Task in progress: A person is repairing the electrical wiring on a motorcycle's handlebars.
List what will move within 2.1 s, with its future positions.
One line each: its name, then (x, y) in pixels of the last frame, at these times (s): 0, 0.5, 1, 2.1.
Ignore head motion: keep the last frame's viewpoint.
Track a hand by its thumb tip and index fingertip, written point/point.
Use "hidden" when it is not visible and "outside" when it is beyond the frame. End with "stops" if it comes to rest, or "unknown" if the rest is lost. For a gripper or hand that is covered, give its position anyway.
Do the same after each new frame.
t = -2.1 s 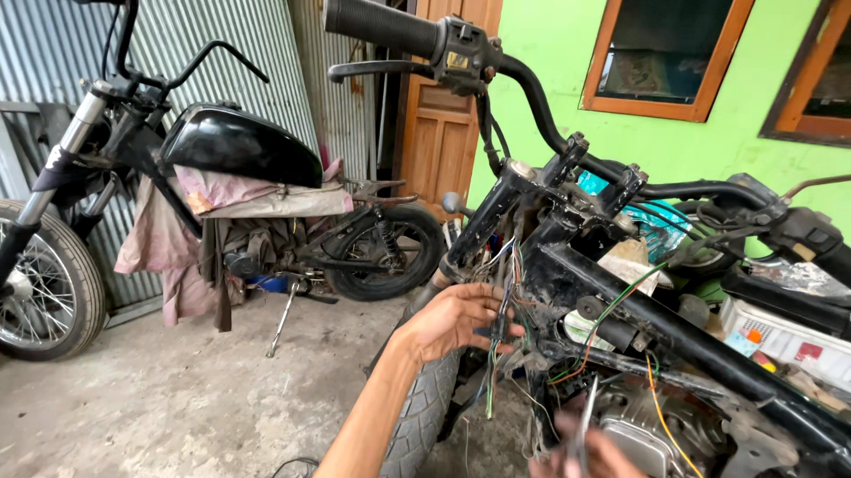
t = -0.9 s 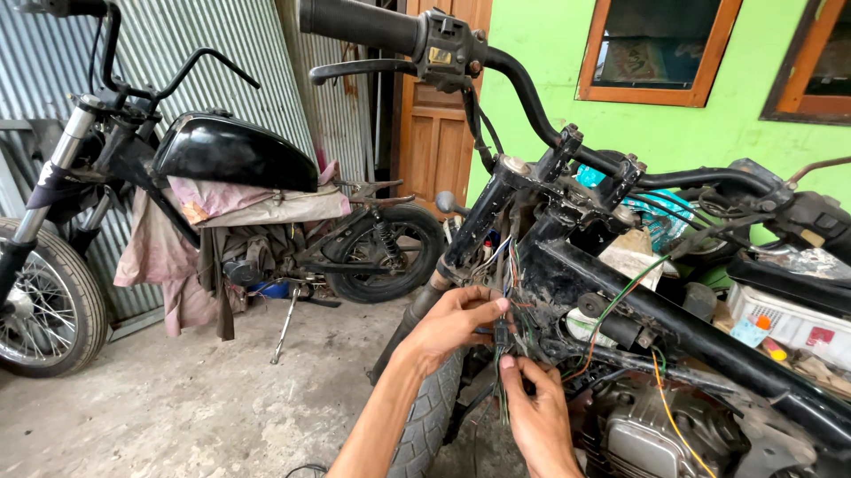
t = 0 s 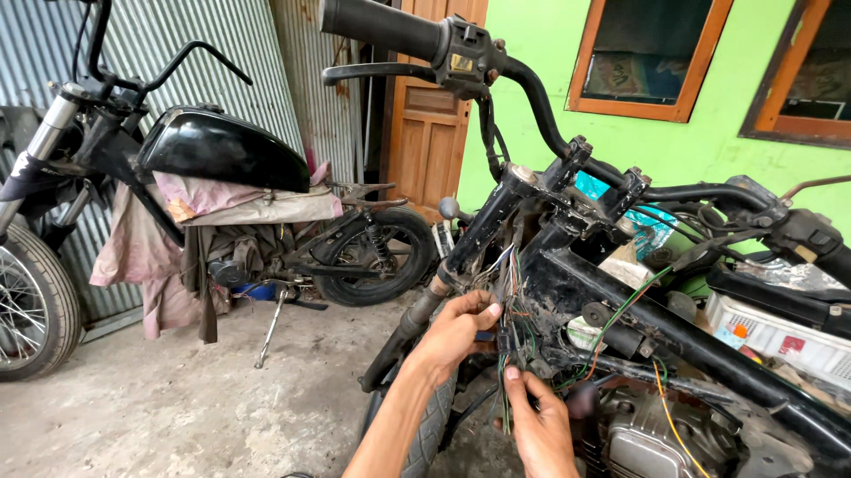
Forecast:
black-handled scissors: (524, 381) (531, 373) (522, 337) (486, 300)
sleeved switch wiring harness: (505, 319) (486, 295) (474, 285) (466, 275)
left hand: (499, 308)/(500, 311) (482, 314)/(480, 306) (468, 301)/(466, 304) (455, 293)/(459, 300)
right hand: (511, 369)/(496, 380) (543, 379)/(523, 344) (508, 344)/(510, 328) (476, 304)/(481, 318)

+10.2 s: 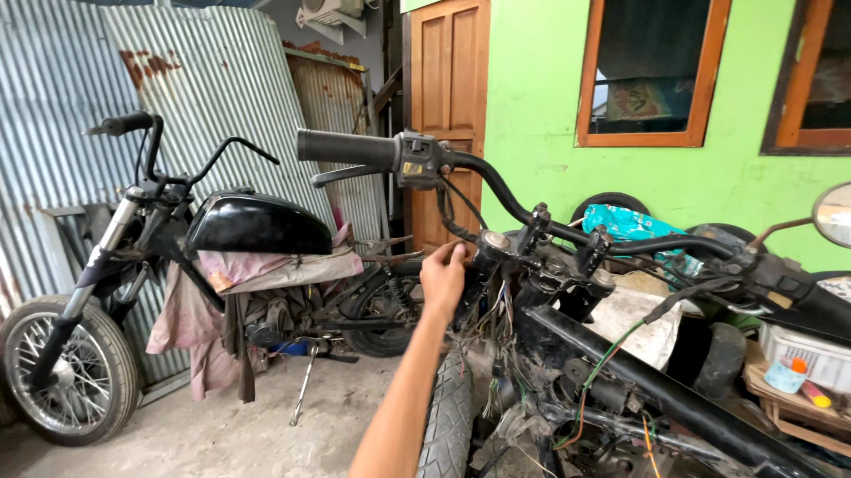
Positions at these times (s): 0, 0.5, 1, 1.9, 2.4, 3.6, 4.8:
black-handled scissors: hidden hidden hidden (499, 331) (505, 333) (486, 335) (487, 350)
sleeved switch wiring harness: (468, 242) (490, 308) (480, 313) (481, 318) (481, 320) stops
left hand: (462, 249)/(463, 246) (477, 333)/(482, 330) (466, 332)/(476, 335) (470, 329)/(480, 330) (468, 330)/(480, 339) (467, 332)/(470, 349) (467, 345)/(478, 338)

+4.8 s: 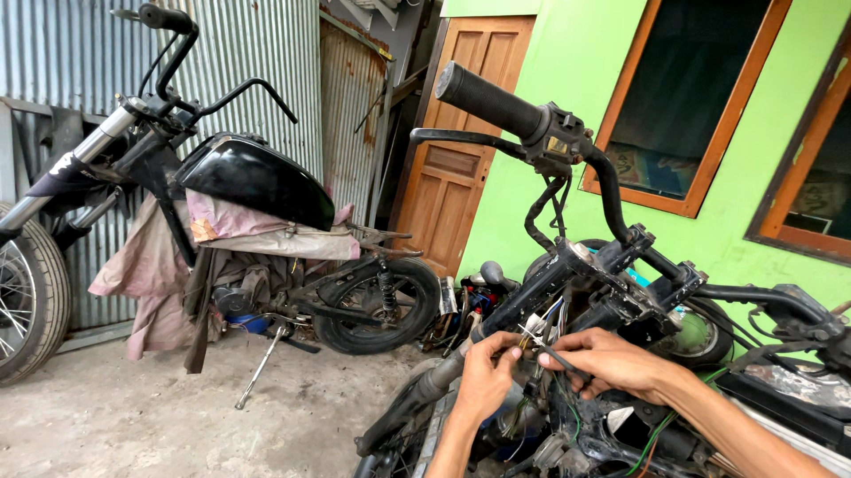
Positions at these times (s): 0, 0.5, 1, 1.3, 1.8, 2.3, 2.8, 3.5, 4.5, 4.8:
black-handled scissors: (557, 357) (561, 347) (562, 345) (554, 345) (553, 353) (551, 352) (553, 352) (550, 349) (550, 355) (541, 345)
left hand: (517, 349)/(528, 344) (505, 343)/(520, 341) (521, 339)/(521, 333) (519, 339)/(525, 337) (518, 341)/(525, 351) (517, 341)/(524, 351) (518, 344)/(523, 354) (515, 343)/(521, 353) (514, 341)/(520, 352) (519, 348)/(520, 364)
right hand: (539, 357)/(544, 375) (543, 352)/(551, 367) (545, 348)/(548, 364) (538, 348)/(547, 369) (537, 359)/(545, 377) (534, 355)/(550, 373) (536, 356)/(552, 374) (535, 355)/(546, 373) (535, 355)/(546, 372) (527, 338)/(537, 368)

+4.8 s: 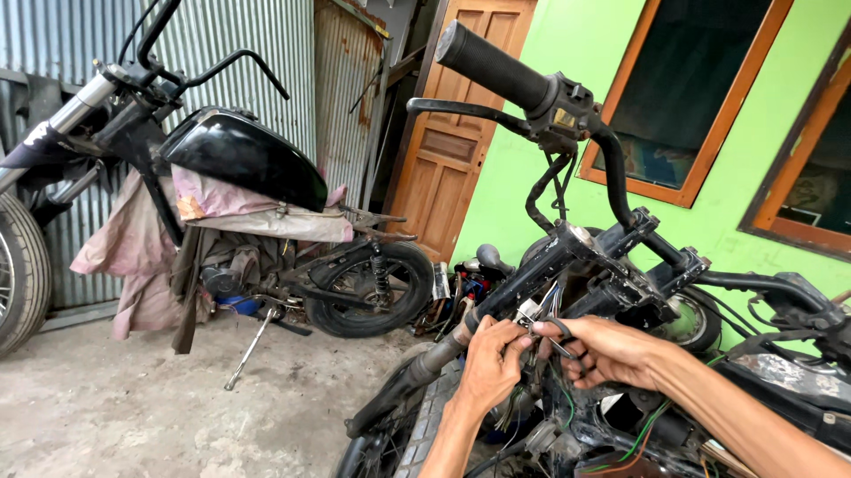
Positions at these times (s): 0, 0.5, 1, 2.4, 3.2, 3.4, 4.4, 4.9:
black-handled scissors: (548, 333) (564, 351) (619, 359) (676, 320) (731, 296) (751, 190) (611, 145) (612, 166)
sleeved switch wiring harness: (529, 316) (516, 319) (551, 316) (495, 175) (502, 185) (500, 182) (508, 182) (511, 197)
left hand: (523, 335)/(524, 351) (495, 336)/(501, 341) (483, 310)/(489, 308) (528, 176)/(508, 178) (544, 205)/(531, 229) (541, 197)/(534, 218) (546, 200)/(539, 201) (547, 217)/(548, 221)
right hand: (534, 326)/(543, 356) (556, 366)/(552, 367) (618, 385)/(616, 364) (661, 337)/(669, 322) (700, 294)/(725, 264) (736, 178)/(739, 165) (612, 116)/(584, 153) (609, 152)/(587, 179)

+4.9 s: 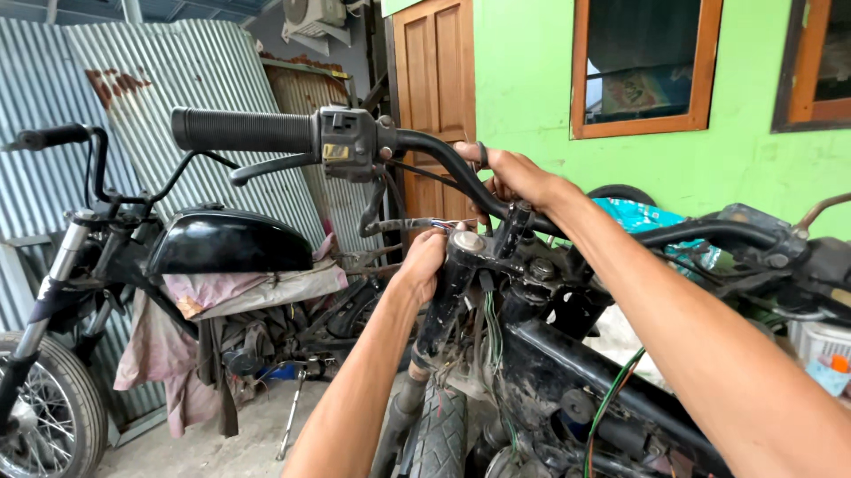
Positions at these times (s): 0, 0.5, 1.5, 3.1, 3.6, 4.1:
black-handled scissors: (479, 162) (484, 157) (472, 154) hidden outside outside
sleeved switch wiring harness: (415, 223) (430, 201) (296, 284) outside outside outside
left hand: (464, 229)/(470, 232) (484, 214)/(479, 217) (316, 321)/(309, 349) outside outside outside

